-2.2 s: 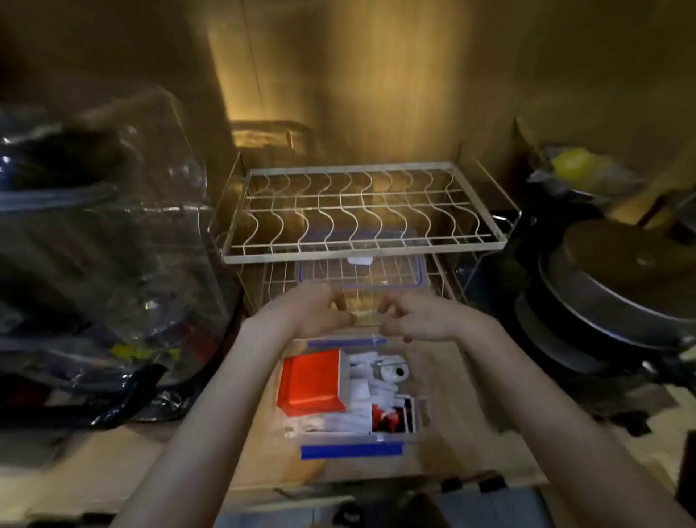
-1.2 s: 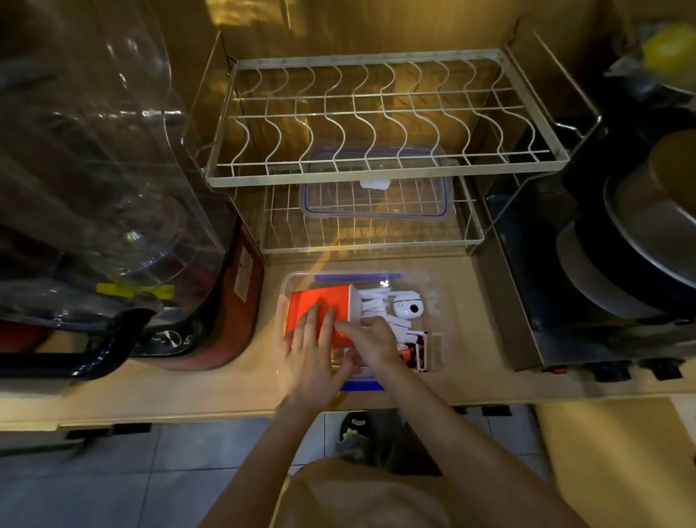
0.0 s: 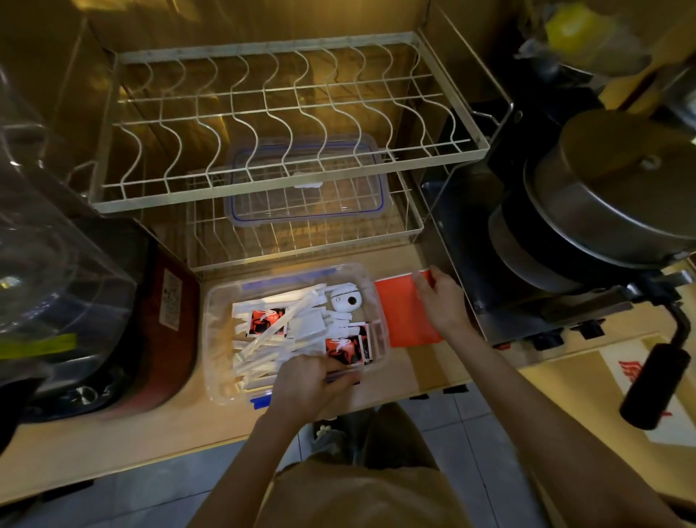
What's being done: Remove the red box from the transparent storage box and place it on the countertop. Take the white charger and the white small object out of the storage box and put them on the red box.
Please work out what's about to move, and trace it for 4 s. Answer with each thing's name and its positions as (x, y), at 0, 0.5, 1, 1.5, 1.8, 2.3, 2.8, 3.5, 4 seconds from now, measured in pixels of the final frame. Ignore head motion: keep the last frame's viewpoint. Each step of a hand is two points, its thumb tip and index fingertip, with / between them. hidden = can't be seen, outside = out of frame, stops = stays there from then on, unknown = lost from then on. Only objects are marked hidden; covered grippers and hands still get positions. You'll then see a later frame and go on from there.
red box: (409, 309) (400, 309) (394, 297) (407, 299) stops
white charger: (308, 326) (308, 326) (308, 326) (308, 326) (307, 328) (328, 304) (327, 310) stops
red and black picture card: (266, 321) (266, 321) (266, 321) (266, 321) (266, 321) (266, 321) (282, 329) (276, 334) (319, 347)
stack of red and black picture cards: (348, 348) (348, 348) (348, 348) (348, 348) (348, 348) (348, 348) (348, 348) (342, 360) (345, 363)
left hand: (360, 367)/(355, 362) (362, 367)/(350, 366) (360, 364)/(354, 367) (296, 361)/(294, 371) (302, 361)/(299, 390) (312, 369)/(301, 398) (268, 327)/(277, 316) (263, 328)/(268, 318) (306, 350)/(309, 343)
right hand: (415, 269)/(422, 279) (390, 307)/(417, 277) (387, 276)/(401, 252) (312, 334)/(305, 295) (312, 335)/(309, 307) (319, 312)/(339, 299) (338, 319)/(343, 319) (357, 352)/(341, 332) (350, 350)/(343, 343)

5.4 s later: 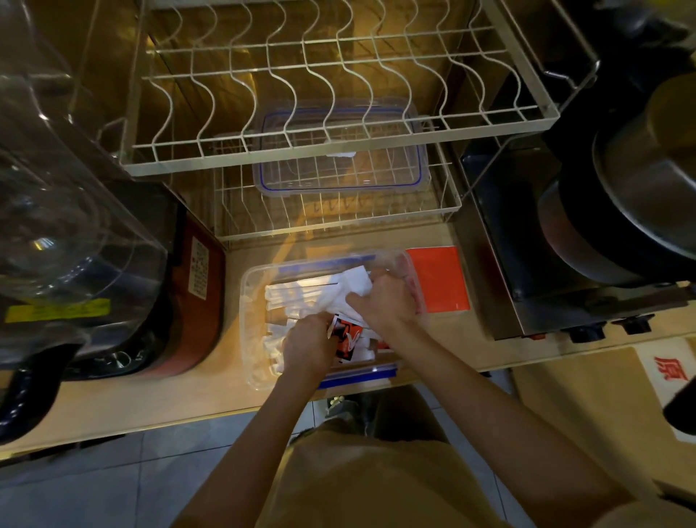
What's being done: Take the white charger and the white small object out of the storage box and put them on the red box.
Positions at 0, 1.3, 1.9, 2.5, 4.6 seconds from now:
white charger: (356, 282) (442, 265) stops
red and black picture card: (345, 337) (353, 339) (343, 336) (361, 322) (366, 335)
stack of red and black picture cards: hidden (394, 350) (382, 349) (369, 332) (367, 336)
left hand: (336, 329)/(337, 321) (341, 329)/(344, 321) (333, 329)/(329, 319) (346, 324)/(339, 314) (362, 328)/(356, 336)
right hand: (350, 292)/(364, 278) (393, 321)/(382, 318) (387, 324)/(383, 306) (365, 312)/(376, 314) (387, 286)/(380, 266)

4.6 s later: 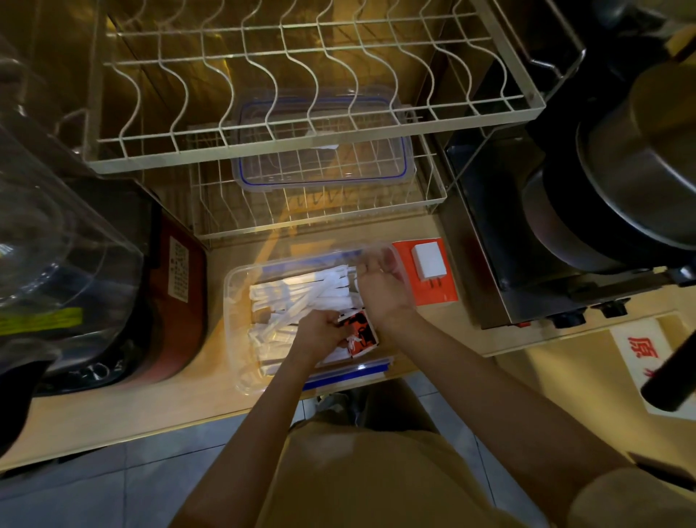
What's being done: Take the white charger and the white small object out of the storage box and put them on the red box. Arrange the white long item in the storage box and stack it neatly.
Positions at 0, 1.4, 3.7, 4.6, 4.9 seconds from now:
stack of red and black picture cards: (360, 335) (358, 335) (370, 337) (388, 315) (388, 315)
left hand: (352, 324)/(346, 332) (352, 325)/(348, 323) (334, 337)/(352, 317) (295, 333)/(289, 280) (297, 342)/(293, 277)
right hand: (376, 280)/(367, 260) (424, 301)/(439, 275) (371, 310)/(366, 311) (320, 340)/(314, 279) (320, 343)/(308, 271)

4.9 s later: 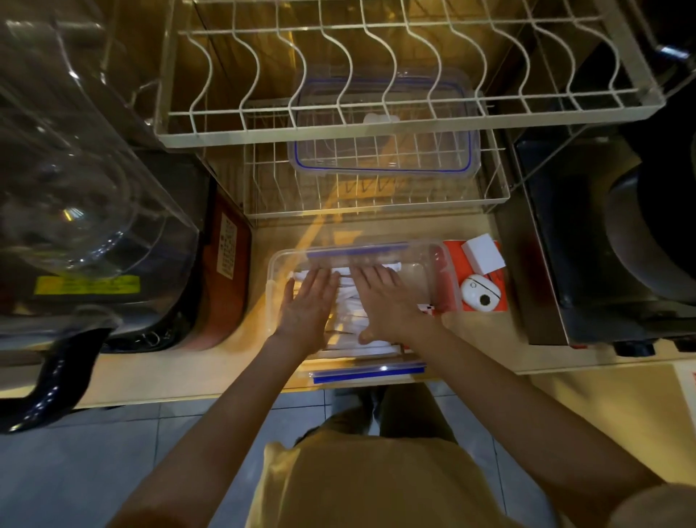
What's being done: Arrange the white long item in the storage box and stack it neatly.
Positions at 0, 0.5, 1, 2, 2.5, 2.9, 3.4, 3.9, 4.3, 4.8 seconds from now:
bunch of white paper-wrapped straws: (345, 310) (347, 322) (349, 319) (371, 289) (368, 300) (368, 309) (373, 301) (366, 331) (355, 344) (352, 345)
left hand: (333, 331)/(335, 265) (334, 342)/(343, 286) (328, 336)/(343, 285) (385, 316)/(380, 293) (377, 336)/(366, 289) (381, 324)/(382, 305) (382, 336)/(380, 297) (345, 339)/(352, 317) (350, 356)/(354, 330) (324, 333)/(331, 329)
right hand: (355, 336)/(351, 261) (360, 353)/(346, 283) (346, 332)/(347, 293) (343, 319)/(358, 273) (336, 323)/(357, 283) (340, 315)/(349, 301) (344, 305)/(353, 296) (368, 349)/(358, 307) (355, 354)/(353, 341) (368, 329)/(358, 331)

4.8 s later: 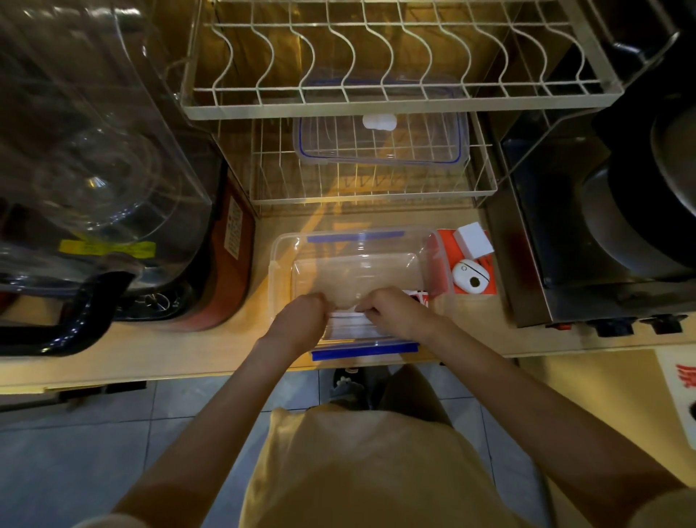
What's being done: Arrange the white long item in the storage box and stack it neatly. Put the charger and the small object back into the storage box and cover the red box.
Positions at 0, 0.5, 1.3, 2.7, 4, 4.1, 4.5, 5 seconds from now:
white charger: (473, 241) (473, 241) (473, 241) (473, 241) (484, 243) (484, 243) (479, 228) (393, 252)
small white rounded case with black dot: (470, 277) (470, 277) (470, 277) (470, 277) (469, 279) (469, 279) (472, 276) (428, 245)
left hand: (323, 314)/(330, 312) (311, 314)/(319, 311) (313, 305)/(318, 299) (316, 309)/(316, 309) (488, 255)/(479, 221) (490, 252)/(478, 222) (491, 243)/(474, 221) (400, 275)/(397, 237)
right hand: (365, 311)/(355, 315) (377, 313)/(358, 304) (381, 302)/(371, 306) (368, 306)/(361, 311) (458, 279)/(484, 262) (460, 282)/(483, 260) (463, 284)/(482, 261) (430, 255)/(436, 218)

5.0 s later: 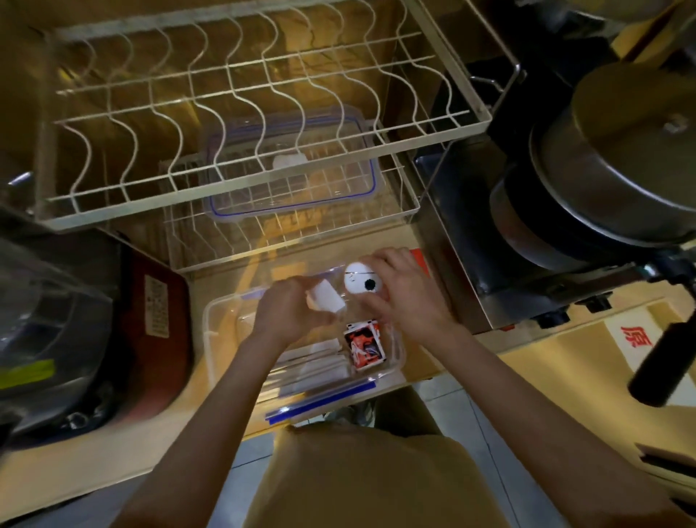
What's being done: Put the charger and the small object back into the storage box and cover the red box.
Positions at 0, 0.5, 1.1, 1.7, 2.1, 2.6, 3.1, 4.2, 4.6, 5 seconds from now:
red box: (419, 260) (419, 260) (419, 260) (419, 260) (419, 260) (419, 260) (406, 288) (289, 307) (271, 323) (271, 330)
small white rounded case with black dot: (362, 279) (338, 291) (339, 287) (349, 291) (349, 293) stops
left hand: (339, 318)/(330, 277) (331, 318)/(325, 279) (316, 342)/(323, 317) (316, 340)/(325, 315) (328, 319)/(328, 298) (364, 265)/(368, 258) (411, 274)/(398, 255) (266, 333)/(244, 302) (263, 352)/(217, 322) (282, 360)/(239, 324)
right hand: (362, 292)/(361, 253) (347, 298)/(345, 268) (348, 303)/(339, 280) (349, 320)/(340, 295) (351, 316)/(341, 298) (426, 288)/(414, 284) (440, 309)/(417, 313) (320, 306)/(315, 289) (295, 328)/(289, 312) (302, 333)/(292, 313)

